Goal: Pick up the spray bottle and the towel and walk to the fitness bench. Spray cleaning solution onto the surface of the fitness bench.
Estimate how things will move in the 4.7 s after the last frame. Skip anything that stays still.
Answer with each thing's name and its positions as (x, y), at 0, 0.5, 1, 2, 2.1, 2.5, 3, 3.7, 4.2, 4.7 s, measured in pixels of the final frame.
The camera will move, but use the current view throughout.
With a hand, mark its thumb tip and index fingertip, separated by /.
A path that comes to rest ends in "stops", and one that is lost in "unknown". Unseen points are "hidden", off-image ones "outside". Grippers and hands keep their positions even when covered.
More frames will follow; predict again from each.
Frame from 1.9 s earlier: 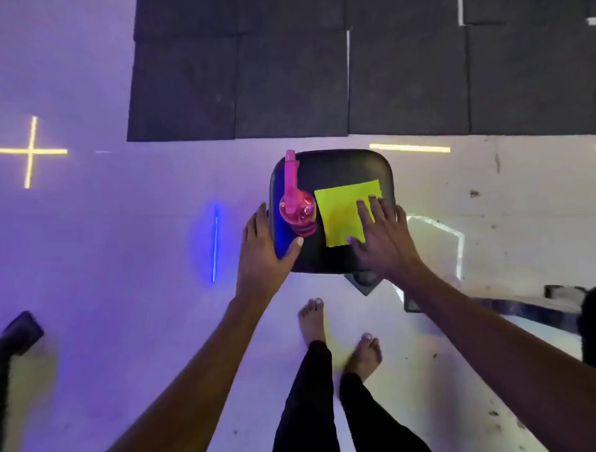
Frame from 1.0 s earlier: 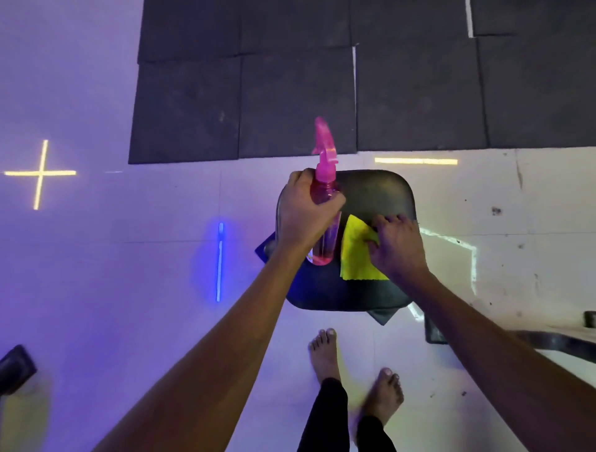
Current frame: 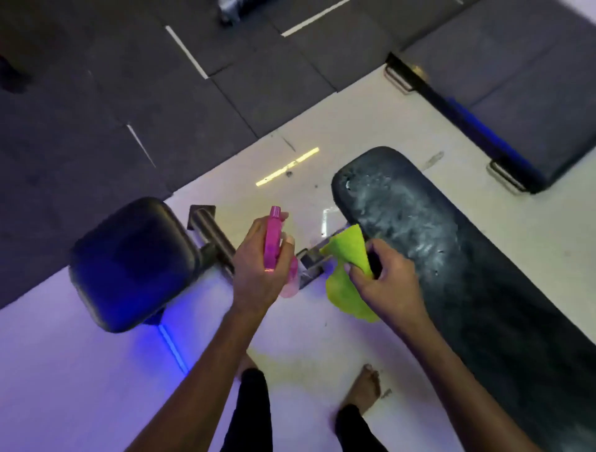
pink spray bottle: (280, 256) (514, 284) (540, 305) (356, 256) (351, 257) (373, 280) (414, 329) (559, 374) outside outside
yellow-green towel: (352, 272) outside (534, 357) (532, 356) (532, 356) (532, 356) (537, 359) outside outside outside
left hand: (280, 235)/(280, 215) (540, 272)/(539, 253) (574, 295)/(575, 279) (380, 214)/(369, 225) (378, 215)/(366, 230) (411, 240)/(394, 252) (461, 302)/(443, 310) outside outside outside
right hand: (341, 266)/(352, 261) outside (494, 379)/(513, 363) (416, 265)/(449, 244) (417, 265)/(449, 244) (422, 270)/(453, 248) (482, 349)/(524, 337) outside outside outside

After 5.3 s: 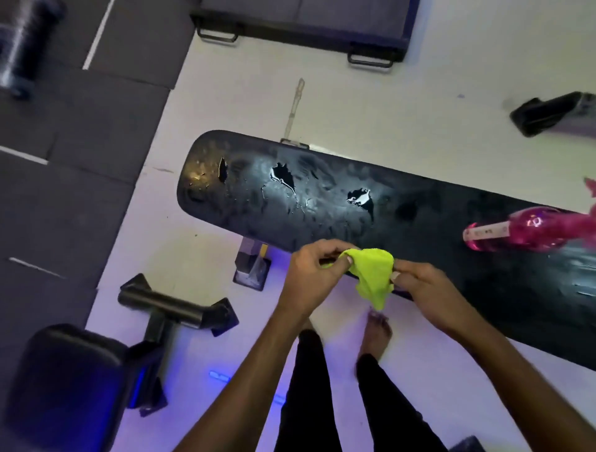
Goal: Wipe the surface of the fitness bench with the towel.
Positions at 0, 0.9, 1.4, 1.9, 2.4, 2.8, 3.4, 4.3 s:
yellow-green towel: (372, 272) (211, 216) (204, 161) (222, 176) (216, 173) (197, 179) (211, 178) (256, 198)
left hand: (344, 259)/(355, 254) (176, 200)/(181, 198) (204, 206)/(206, 197) (251, 160)/(247, 135) (244, 154)/(233, 132) (223, 173)/(202, 159) (235, 164)/(225, 143) (283, 195)/(268, 171)
right hand: (393, 278)/(379, 282) (257, 224)/(251, 223) (256, 167)/(251, 154) (262, 196)/(273, 157) (264, 197)/(274, 158) (265, 198)/(274, 158) (265, 198)/(274, 158) (318, 215)/(335, 176)

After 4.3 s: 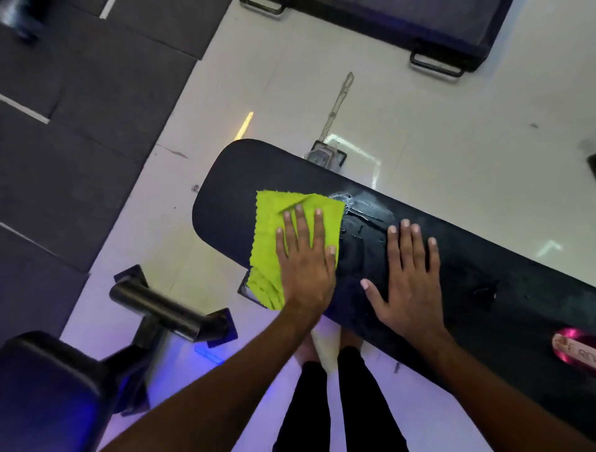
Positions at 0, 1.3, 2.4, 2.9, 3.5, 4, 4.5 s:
yellow-green towel: (294, 242) (306, 235) (369, 271) (400, 275) (447, 273) (475, 289) (477, 303)
left hand: (328, 242)/(313, 207) (336, 243)/(330, 208) (402, 290)/(400, 250) (447, 293)/(441, 255) (488, 291)/(503, 257) (512, 295)/(537, 268) (517, 306)/(538, 275)
right hand: (367, 273)/(398, 228) (398, 301)/(437, 260) (424, 318)/(470, 285) (449, 343)/(501, 315) (467, 365)/(515, 333) (488, 392)/(535, 361) (495, 401)/(545, 372)

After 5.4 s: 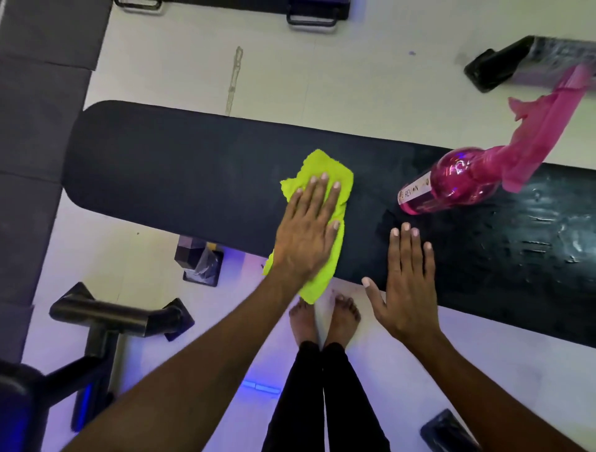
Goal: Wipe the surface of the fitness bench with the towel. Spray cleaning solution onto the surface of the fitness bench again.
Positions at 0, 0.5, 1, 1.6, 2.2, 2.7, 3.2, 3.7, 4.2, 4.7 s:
pink spray bottle: (468, 175) (468, 175) (468, 175) (468, 175) (484, 156) (584, 262) (547, 310) (482, 317) (424, 332) (362, 298)
yellow-green towel: (312, 224) (326, 226) (336, 209) (347, 205) stops
left hand: (335, 217)/(333, 182) (343, 233)/(340, 196) (363, 198)/(358, 163) (382, 185)/(384, 151) (567, 139)/(557, 82) outside outside (582, 288)/(530, 288) (493, 296)/(461, 304) (401, 250)/(392, 253)
right hand: (369, 271)/(400, 231) (407, 266)/(457, 233) (406, 266)/(456, 233) (410, 269)/(453, 233) (569, 308)/(592, 276) outside outside (550, 318)/outside (503, 303)/(560, 285) (428, 273)/(471, 239)

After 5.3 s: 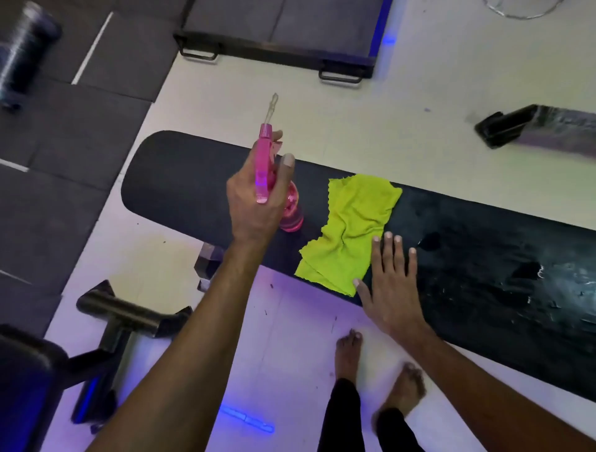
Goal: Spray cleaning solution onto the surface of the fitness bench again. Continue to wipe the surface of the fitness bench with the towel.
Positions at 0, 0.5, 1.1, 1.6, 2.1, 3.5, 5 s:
pink spray bottle: (279, 194) (271, 208) stops
yellow-green towel: (349, 233) (350, 230) (399, 232) (551, 276) outside outside outside
left hand: (285, 156)/(275, 138) (295, 237)/(256, 222) (382, 256)/(381, 240) outside outside (557, 276)/(575, 241) (562, 276)/(579, 242)
right hand: (357, 276)/(381, 239) (382, 243)/(381, 239) (424, 258)/(430, 259) (520, 303)/(524, 295) outside outside outside

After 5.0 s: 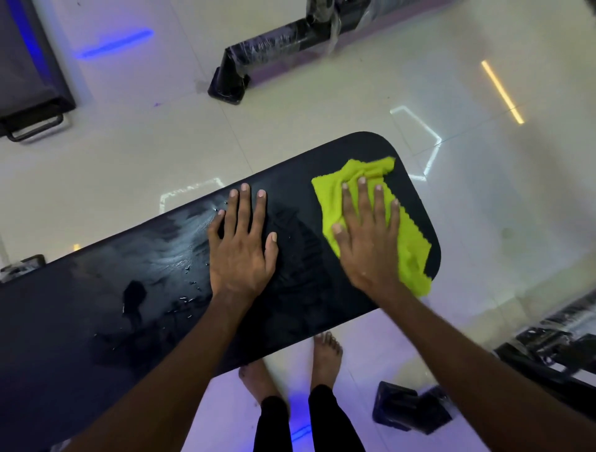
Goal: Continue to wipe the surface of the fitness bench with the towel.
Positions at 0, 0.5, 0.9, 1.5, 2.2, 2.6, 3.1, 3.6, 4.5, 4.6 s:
yellow-green towel: (372, 226) (322, 246) (319, 262) (320, 273) (268, 266) (267, 270) (255, 261) (249, 263) (242, 287) (247, 276)
left hand: (268, 231)/(255, 192) (235, 243)/(217, 206) (207, 268)/(184, 232) (205, 268)/(186, 232) (146, 291)/(118, 259) stops
right hand: (337, 221)/(350, 189) (293, 247)/(292, 212) (279, 269)/(299, 232) (292, 272)/(313, 235) (221, 255)/(247, 214) (235, 266)/(257, 227) (228, 256)/(233, 215) (229, 258)/(227, 217) (196, 274)/(206, 230) (214, 262)/(222, 219)

